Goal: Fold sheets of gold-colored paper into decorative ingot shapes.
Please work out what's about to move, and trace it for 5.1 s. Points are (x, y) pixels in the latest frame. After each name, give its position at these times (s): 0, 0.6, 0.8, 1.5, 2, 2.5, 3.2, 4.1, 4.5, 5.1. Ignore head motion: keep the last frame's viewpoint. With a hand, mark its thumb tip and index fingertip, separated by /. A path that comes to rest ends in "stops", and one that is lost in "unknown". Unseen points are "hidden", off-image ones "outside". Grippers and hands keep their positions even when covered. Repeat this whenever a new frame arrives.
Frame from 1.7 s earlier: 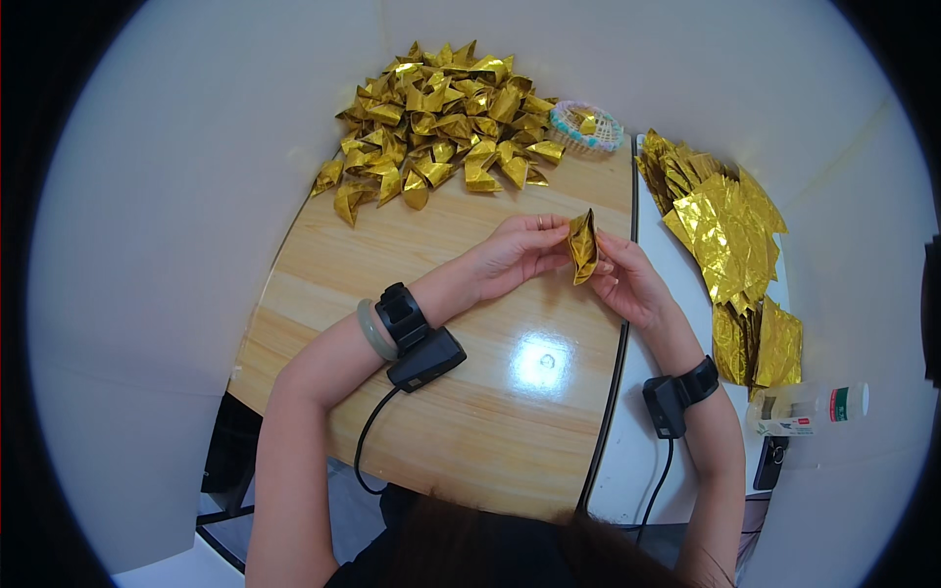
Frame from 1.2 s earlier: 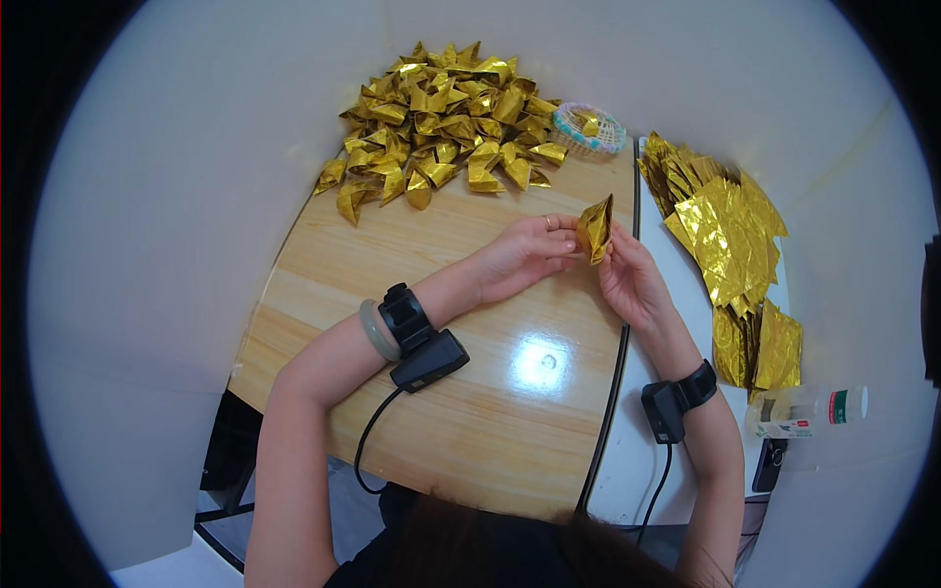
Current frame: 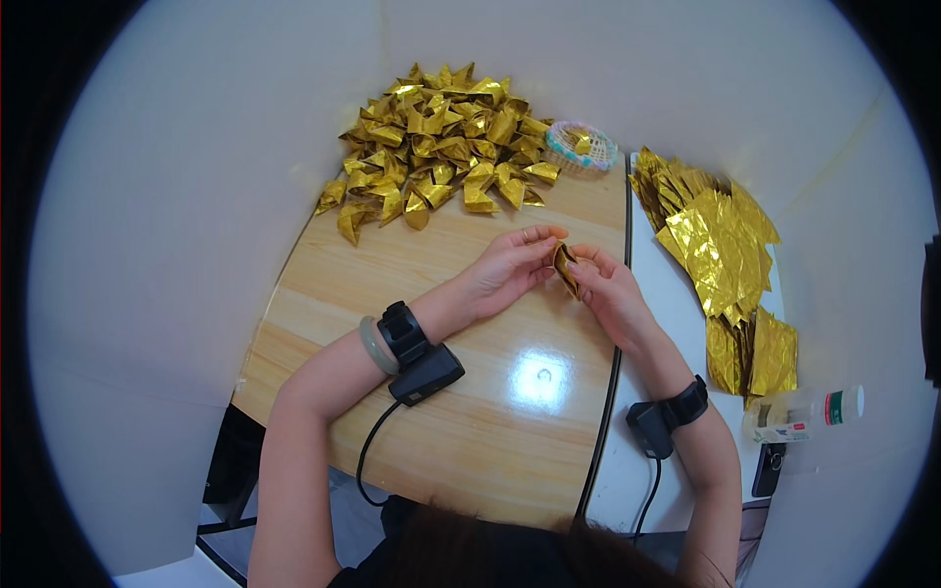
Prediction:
gold paper ingot: (566, 269) (574, 274) (571, 266) (566, 251) (565, 258) (560, 256) (567, 258) (586, 258) (583, 271) (580, 285)
left hand: (548, 241)/(562, 234) (567, 270)/(578, 249) (565, 268)/(576, 246) (560, 253)/(571, 235) (563, 252)/(574, 244) (556, 240)/(566, 243) (554, 237)/(570, 240) (571, 275)/(575, 251) (560, 242)/(568, 249) (569, 274)/(581, 254)
right hand: (574, 265)/(568, 250) (573, 260)/(566, 244) (589, 256)/(571, 241) (597, 258)/(572, 227) (591, 261)/(565, 229) (585, 257)/(559, 233) (589, 256)/(571, 235) (606, 249)/(583, 235) (593, 255)/(569, 240) (594, 257)/(571, 242)

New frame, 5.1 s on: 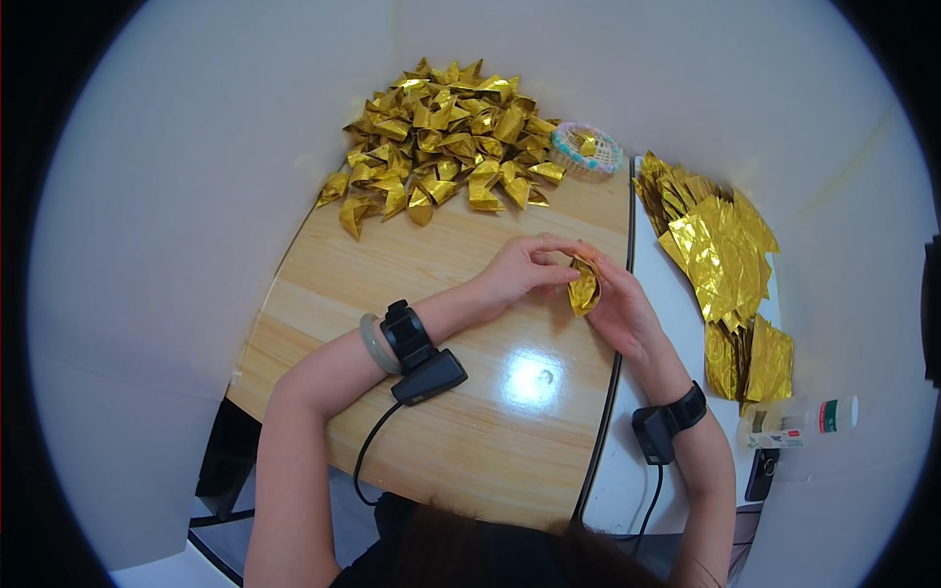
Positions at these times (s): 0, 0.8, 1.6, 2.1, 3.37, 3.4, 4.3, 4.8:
gold paper ingot: (584, 287) (580, 265) (571, 269) (571, 278) (570, 286) stops
left hand: (574, 275)/(586, 256) (572, 256)/(573, 235) (564, 258)/(563, 249) (549, 257)/(555, 242) (550, 296)/(553, 284) (550, 296)/(553, 284) (550, 299)/(566, 279) (550, 294)/(556, 283)
right hand: (599, 260)/(576, 244) (605, 264)/(579, 231) (595, 262)/(578, 241) (592, 293)/(590, 259) (585, 303)/(583, 292) (584, 304)/(583, 292) (584, 312)/(598, 284) (590, 304)/(600, 286)

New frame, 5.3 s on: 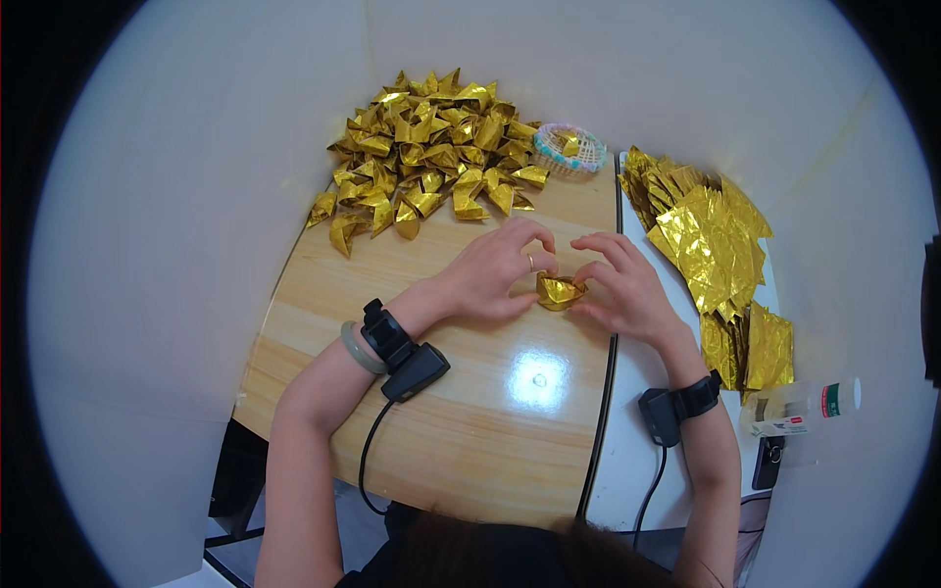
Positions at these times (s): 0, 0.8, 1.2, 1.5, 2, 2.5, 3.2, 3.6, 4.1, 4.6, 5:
gold foil paper sheet: (706, 245) (706, 245) (706, 245) (706, 245) (706, 245) (706, 245) (706, 245) (724, 242) (710, 227) (696, 225) (680, 216)
left hand: (533, 295)/(551, 272) (534, 281)/(541, 257) (530, 282)/(542, 257) (530, 271)/(547, 253) (539, 285)/(551, 262) (542, 303)/(552, 270) (508, 227)/(516, 221) (502, 234)/(510, 231) (506, 237)/(515, 235) (519, 235)/(527, 232) (517, 228)/(527, 232)
right hand: (583, 306)/(587, 282) (576, 307)/(580, 299) (564, 312)/(569, 308) (563, 309)/(571, 307) (573, 304)/(576, 298) (579, 293)/(576, 277) (657, 256)/(701, 230) (671, 248)/(712, 237) (662, 246)/(679, 256) (693, 231)/(704, 252) (696, 222)/(680, 210)

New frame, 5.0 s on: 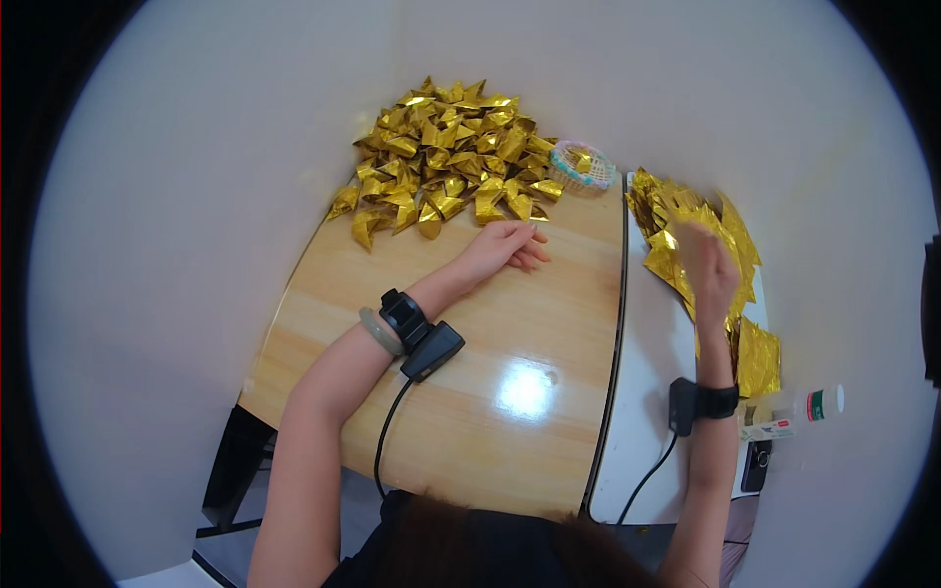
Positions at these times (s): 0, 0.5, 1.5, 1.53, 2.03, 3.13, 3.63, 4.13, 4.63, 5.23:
gold foil paper sheet: (688, 235) (576, 287) (574, 289) (575, 287) (566, 269) (554, 279) (554, 273) (556, 275) (549, 296) (555, 304)
left hand: (536, 235)/(544, 240) (533, 258)/(549, 232) (529, 269)/(548, 272) (533, 265)/(548, 270) (530, 269)/(551, 240) (538, 305)/(545, 284) (539, 288)/(538, 288) (538, 291)/(540, 280) (531, 293)/(543, 295) (527, 302)/(557, 271)
right hand: (701, 241)/(687, 230) (605, 281)/(630, 234) (608, 307)/(598, 287) (607, 308)/(597, 288) (603, 286)/(609, 250) (580, 323)/(584, 290) (583, 309)/(582, 292) (575, 338)/(557, 320) (597, 310)/(588, 291) (586, 308)/(588, 284)

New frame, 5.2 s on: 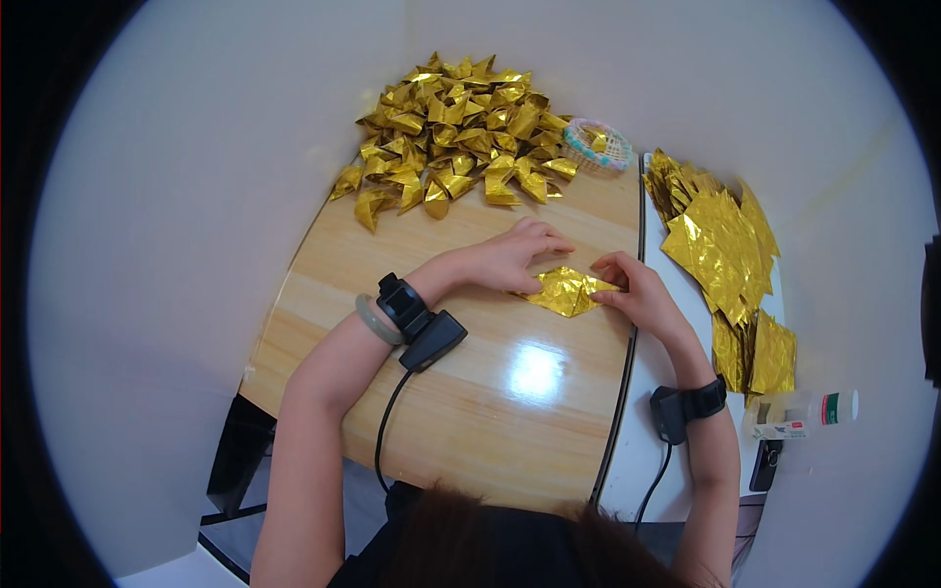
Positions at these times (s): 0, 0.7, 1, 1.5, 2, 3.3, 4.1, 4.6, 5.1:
left hand: (536, 289)/(567, 256) (540, 272)/(556, 269) (542, 280)/(549, 269) (541, 309)/(561, 268) (547, 316)/(551, 276) (559, 275)/(548, 269) (562, 279)/(561, 267) stops
right hand: (597, 295)/(599, 270) (614, 292)/(598, 278) (619, 288)/(608, 275) (599, 305)/(610, 276) (594, 311)/(603, 286) (595, 290)/(599, 276) (592, 291)/(598, 272) (591, 288)/(592, 279) (590, 283)/(589, 281)

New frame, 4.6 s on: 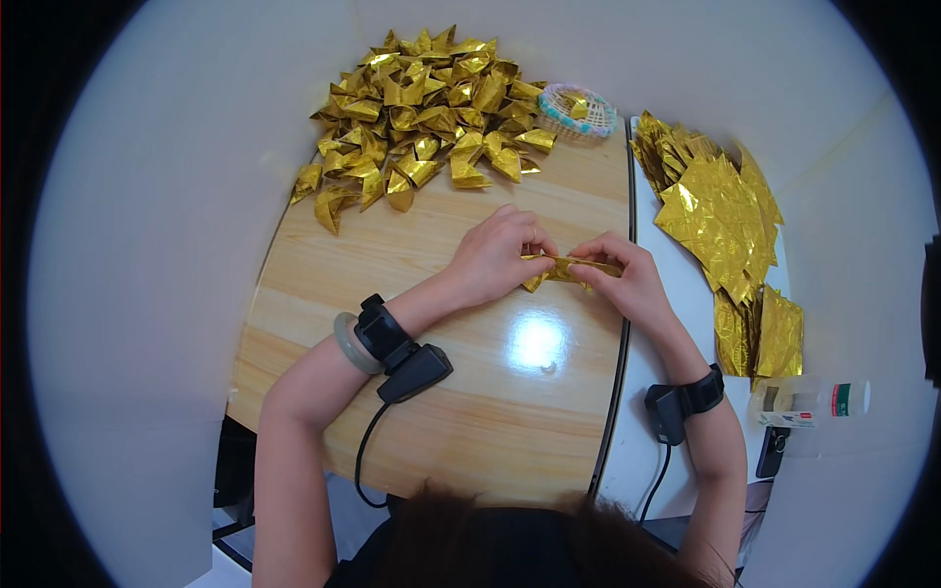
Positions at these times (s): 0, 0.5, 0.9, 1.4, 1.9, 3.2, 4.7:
gold foil paper sheet: (562, 270) (561, 276) (567, 280) (586, 273) (584, 273) (556, 273) (547, 278)
left hand: (548, 266)/(546, 256) (548, 269)/(541, 257) (553, 275)/(565, 267) (545, 284)/(588, 289) (545, 284)/(592, 292) (541, 270)/(548, 251) (552, 262)/(556, 243)
right hand: (578, 270)/(578, 260) (576, 265)/(576, 261) (577, 264)/(580, 256) (616, 260)/(616, 250) (608, 268)/(600, 252) (583, 283)/(581, 260) (573, 280)/(582, 260)

